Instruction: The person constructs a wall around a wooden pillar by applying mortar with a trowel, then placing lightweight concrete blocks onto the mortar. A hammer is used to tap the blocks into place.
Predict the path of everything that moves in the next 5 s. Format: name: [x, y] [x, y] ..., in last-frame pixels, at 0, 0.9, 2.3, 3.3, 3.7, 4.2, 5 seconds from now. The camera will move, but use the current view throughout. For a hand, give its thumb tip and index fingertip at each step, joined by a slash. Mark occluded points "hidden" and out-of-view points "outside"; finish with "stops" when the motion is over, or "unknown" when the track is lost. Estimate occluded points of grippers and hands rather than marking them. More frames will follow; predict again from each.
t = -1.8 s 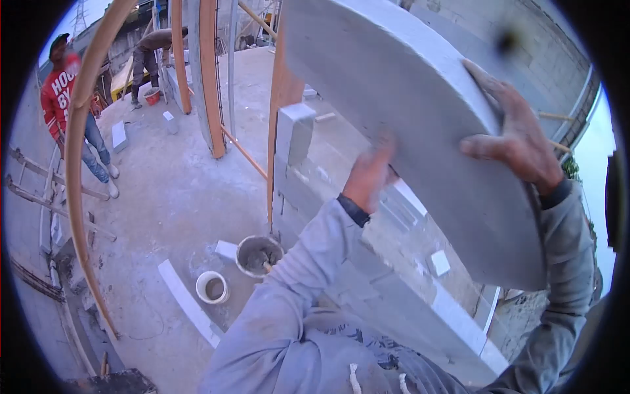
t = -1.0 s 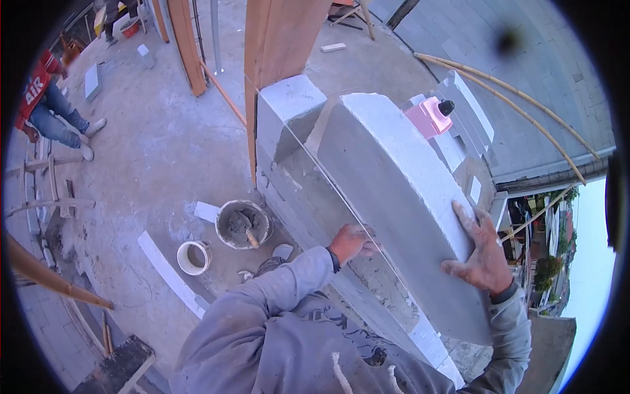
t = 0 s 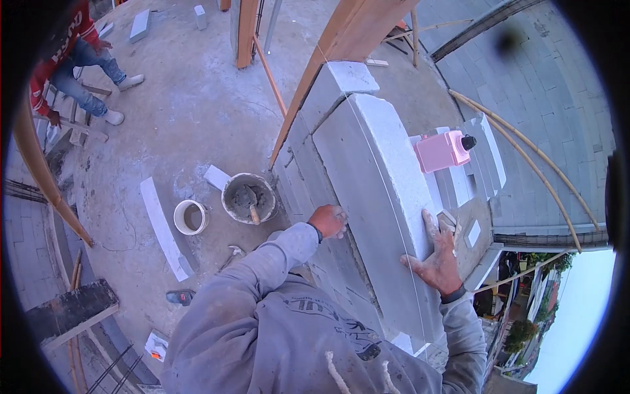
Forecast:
large lightweight concrete block: [379, 202] [377, 207] [406, 228] [388, 261] [378, 263] [390, 253] [379, 237]
left hand: [344, 215]/[345, 223] [344, 212]/[345, 221] [329, 103]/[323, 104] [342, 86]/[336, 87] [346, 95]/[339, 95] [365, 102]/[348, 100] [365, 107]/[337, 101]
right hand: [406, 262]/[427, 213] [400, 262]/[421, 216] [439, 271]/[457, 239] [381, 326]/[413, 315] [383, 322]/[398, 311] [384, 317]/[397, 307] [375, 322]/[385, 317]

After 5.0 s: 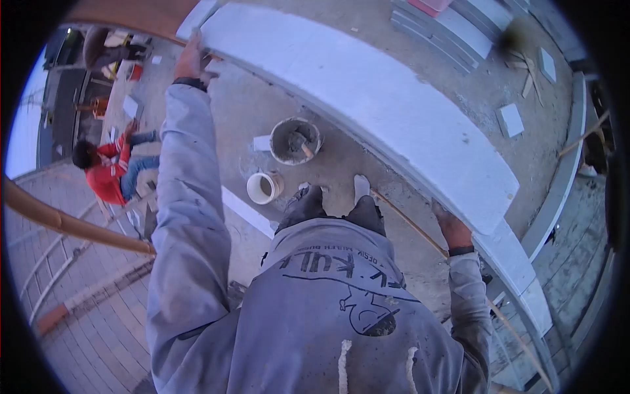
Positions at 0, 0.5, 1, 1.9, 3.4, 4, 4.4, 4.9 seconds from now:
large lightweight concrete block: [369, 98] [375, 81] stops
claw hammer: hidden [288, 195] [313, 200] [315, 254] [441, 292] [387, 336] [55, 303] [226, 127]
left hand: [200, 33]/[203, 43] [264, 192]/[270, 194] [292, 212]/[294, 211] [178, 51]/[179, 31] [234, 39]/[215, 25] [205, 18]/[212, 2] [220, 18]/[229, 2] [220, 19]/[231, 4]
right hand: [434, 208]/[448, 196] [347, 212]/[355, 212] [315, 204]/[325, 201] [309, 279]/[317, 278] [428, 285]/[426, 285] [419, 310]/[424, 297] outside/[324, 322] [320, 158]/[337, 175]

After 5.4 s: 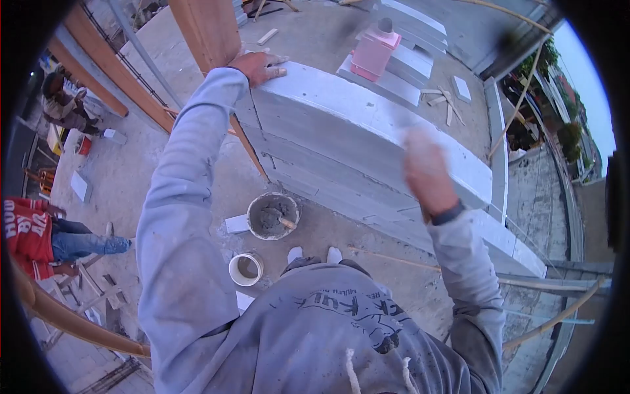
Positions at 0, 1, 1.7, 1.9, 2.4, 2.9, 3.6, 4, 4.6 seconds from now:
claw hammer: [406, 113] [481, 193] [498, 209] [569, 247] [491, 186] [406, 139] [400, 304] [358, 310] hidden
left hand: [284, 71]/[283, 60] [334, 98]/[338, 80] [332, 97]/[336, 79] [333, 99]/[336, 80] [335, 98]/[339, 79] [326, 96]/[329, 79] [233, 77]/[233, 71] [213, 68]/[198, 62] [216, 75]/[200, 68]
right hand: [421, 148]/[419, 148] [488, 222]/[479, 230] [502, 229]/[487, 241] [579, 250]/[564, 237] [495, 211]/[478, 224] [434, 183]/[439, 185] [387, 305]/[386, 311] [356, 322]/[356, 324] [365, 298]/[365, 299]

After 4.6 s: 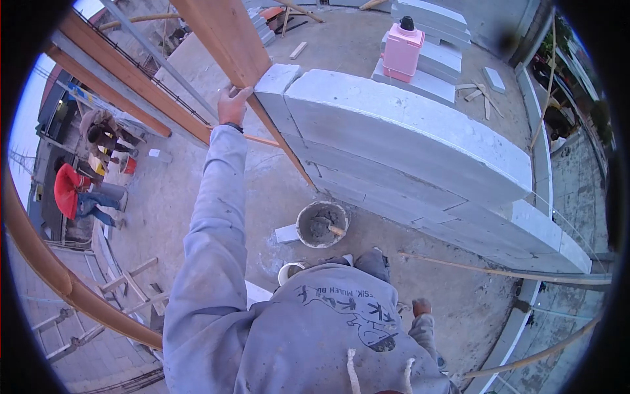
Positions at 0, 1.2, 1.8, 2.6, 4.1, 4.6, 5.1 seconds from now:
left hand: [250, 89]/[234, 84] [240, 94]/[240, 89] [241, 92]/[239, 90] [322, 180]/[322, 177] [300, 246]/[302, 249] [300, 238]/[307, 238] [307, 239]/[311, 240]
right hand: [413, 303]/[413, 304] [426, 295]/[423, 298] [430, 305]/[429, 307] [432, 320]/[432, 319] [327, 230]/[330, 222] [334, 224]/[337, 221] [326, 245]/[329, 244]

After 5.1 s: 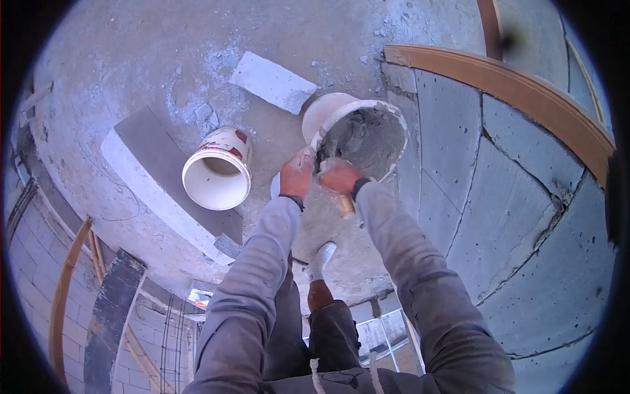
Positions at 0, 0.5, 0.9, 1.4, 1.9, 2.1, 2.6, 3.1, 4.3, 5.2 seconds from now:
wooden-handled trowel: [333, 169] [371, 189] outside [439, 386] [442, 355] [440, 349] [446, 375] [439, 373] [459, 379] outside
left hand: [307, 152]/[309, 151] [275, 148]/[273, 142] [306, 263]/[309, 248] [407, 339]/[403, 338] [355, 308]/[353, 296] [375, 305]/[380, 296] [401, 282]/[393, 271] [401, 287]/[391, 278] [426, 306]/[416, 297] [429, 354]/[430, 341]
right hand: [325, 185]/[328, 181] [374, 243]/[375, 233] outside [430, 387]/[431, 384] [436, 348]/[435, 353] [431, 343]/[431, 349] [436, 378]/[436, 374] [432, 379]/[430, 377] [441, 391]/[443, 387] outside/[454, 393]

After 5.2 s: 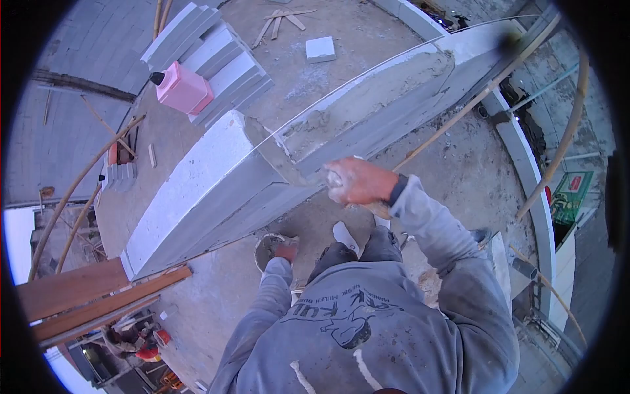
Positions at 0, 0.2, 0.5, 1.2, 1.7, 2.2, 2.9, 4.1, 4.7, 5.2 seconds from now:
wooden-handled trowel: [293, 171] [322, 181] [299, 169] [292, 173] [367, 123] [316, 157] [463, 66] [486, 74] [468, 84] [445, 109]
left hand: [298, 243]/[293, 242] [311, 231]/[308, 231] [307, 228]/[304, 228] [299, 237]/[295, 236] [300, 243]/[298, 245] [300, 243]/[298, 244] [307, 234]/[305, 232] [370, 199]/[363, 202] [370, 211]/[369, 216] [351, 226]/[351, 230]
right hand: [334, 190]/[334, 175] [370, 203]/[361, 180] [332, 194]/[329, 184] [292, 206]/[292, 213] [394, 154]/[391, 137] [346, 181]/[347, 174] [488, 91]/[490, 85] [508, 107]/[509, 98] [500, 111]/[497, 101] [477, 139]/[474, 129]

